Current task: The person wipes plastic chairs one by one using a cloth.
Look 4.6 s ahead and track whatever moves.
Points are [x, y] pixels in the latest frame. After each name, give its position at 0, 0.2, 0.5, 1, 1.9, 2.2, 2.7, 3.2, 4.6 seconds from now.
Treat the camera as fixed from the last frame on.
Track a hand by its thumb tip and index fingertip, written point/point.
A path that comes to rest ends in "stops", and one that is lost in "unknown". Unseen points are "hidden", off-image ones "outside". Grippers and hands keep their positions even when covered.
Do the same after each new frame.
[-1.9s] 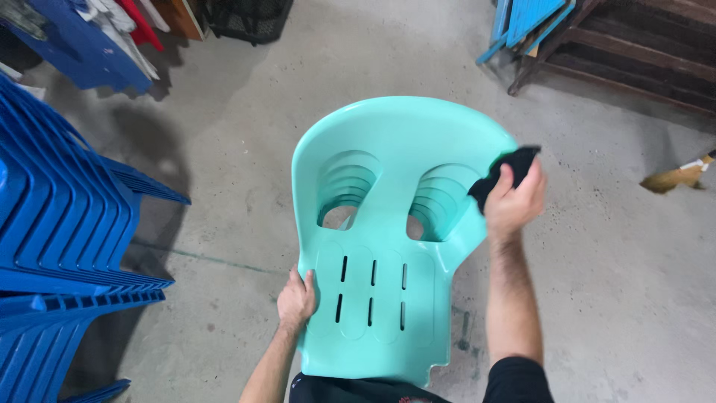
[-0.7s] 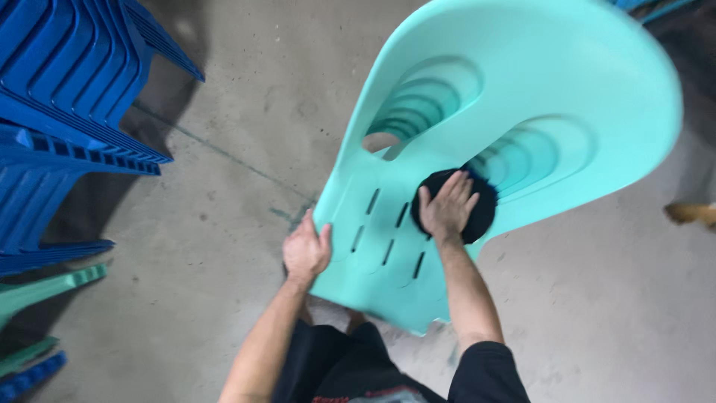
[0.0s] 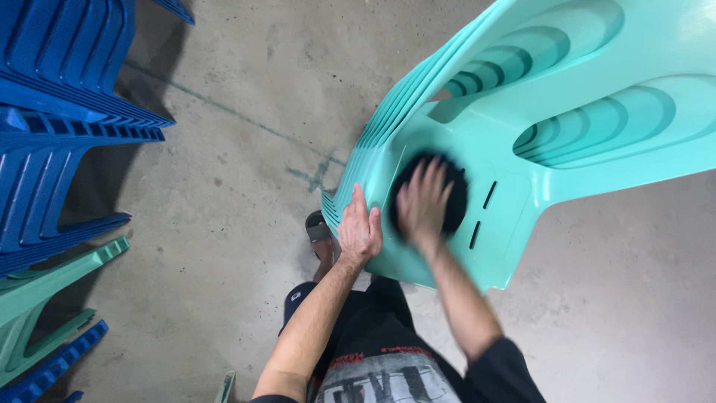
round dark blue and black cloth: [428, 196] [413, 222] [421, 168] [432, 164] [498, 248] [403, 253] [368, 236] [361, 222] [366, 255]
left hand: [377, 207]/[354, 184] [379, 208]/[352, 181] [377, 209]/[346, 183] [343, 238]/[319, 218] [349, 290]/[346, 268] [332, 296]/[329, 276] [401, 232]/[363, 207] [376, 214]/[363, 194] [380, 264]/[363, 242]
right hand: [402, 188]/[423, 161] [381, 217]/[400, 187] [394, 156]/[418, 131] [398, 156]/[422, 126] [467, 270]/[454, 243] [387, 279]/[370, 259] [452, 169]/[442, 149] [402, 173]/[427, 149] [420, 164]/[441, 136]

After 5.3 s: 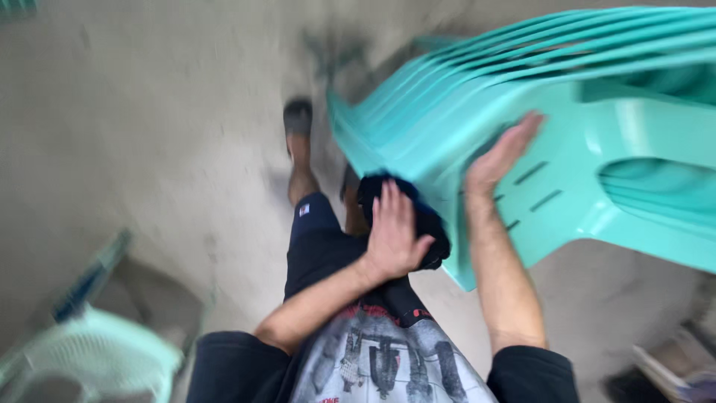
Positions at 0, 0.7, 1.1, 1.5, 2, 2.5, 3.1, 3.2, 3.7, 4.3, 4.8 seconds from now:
round dark blue and black cloth: [403, 219] [524, 253] [473, 262] [516, 167] [414, 240] [390, 210] [324, 126] [332, 133] [329, 121] [363, 168] [452, 272]
left hand: [425, 241]/[402, 199] [406, 185]/[407, 166] [414, 181]/[414, 164] [393, 104]/[402, 116] [477, 241]/[485, 238] [450, 271]/[485, 257] [459, 270]/[489, 261] [459, 272]/[491, 263] [464, 275]/[491, 264] [463, 273]/[492, 262] [458, 269]/[486, 250]
right hand: [511, 133]/[533, 113] [514, 222]/[555, 212] [434, 251]/[471, 214] [522, 128]/[557, 138] [431, 265]/[424, 269] [400, 233]/[412, 203] [339, 142]/[340, 117] [332, 143]/[334, 128] [341, 139]/[331, 114] [376, 179]/[388, 156] [442, 282]/[453, 269]

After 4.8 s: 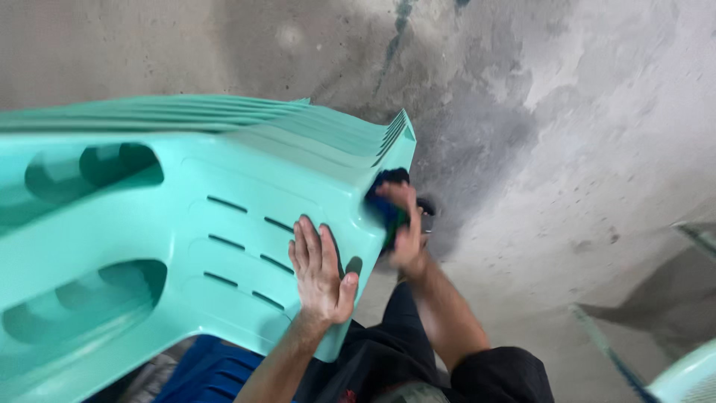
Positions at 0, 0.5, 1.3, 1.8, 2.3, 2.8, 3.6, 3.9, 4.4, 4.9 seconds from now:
round dark blue and black cloth: [389, 204] [365, 237] [317, 289] [284, 330] [266, 317] [302, 306] outside outside outside [236, 165]
left hand: [349, 272]/[318, 226] [313, 297]/[274, 261] [235, 354]/[254, 319] [276, 323]/[289, 291] [311, 325]/[314, 288] [305, 359]/[310, 321] [263, 334]/[255, 351] [271, 326]/[263, 344] [270, 331]/[260, 347] [262, 359]/[258, 356]
right hand: [402, 230]/[392, 186] [308, 249]/[318, 210] [325, 314]/[295, 285] [291, 347]/[254, 329] [277, 341]/[240, 329] [313, 329]/[277, 311] outside outside outside [207, 176]/[181, 109]

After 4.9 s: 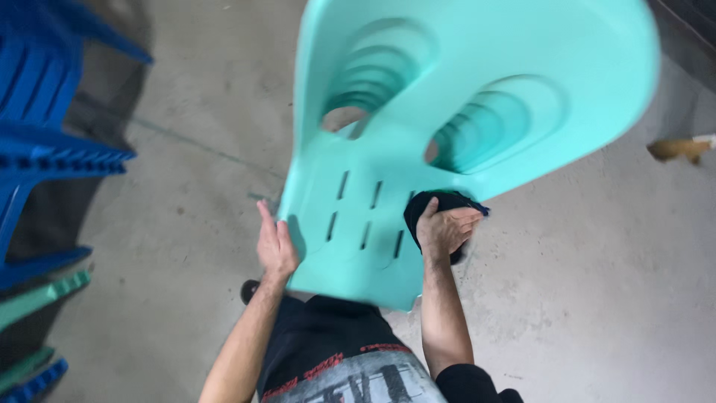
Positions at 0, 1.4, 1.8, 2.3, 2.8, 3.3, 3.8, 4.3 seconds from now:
round dark blue and black cloth: [443, 221] outside outside outside outside outside outside [359, 383]
mint green plastic chair: outside outside outside outside outside outside outside [259, 172]
left hand: [283, 222]/[260, 203] outside outside outside outside outside outside [44, 318]/[86, 262]
right hand: [433, 196]/[480, 204] outside outside outside outside outside outside outside/[403, 359]

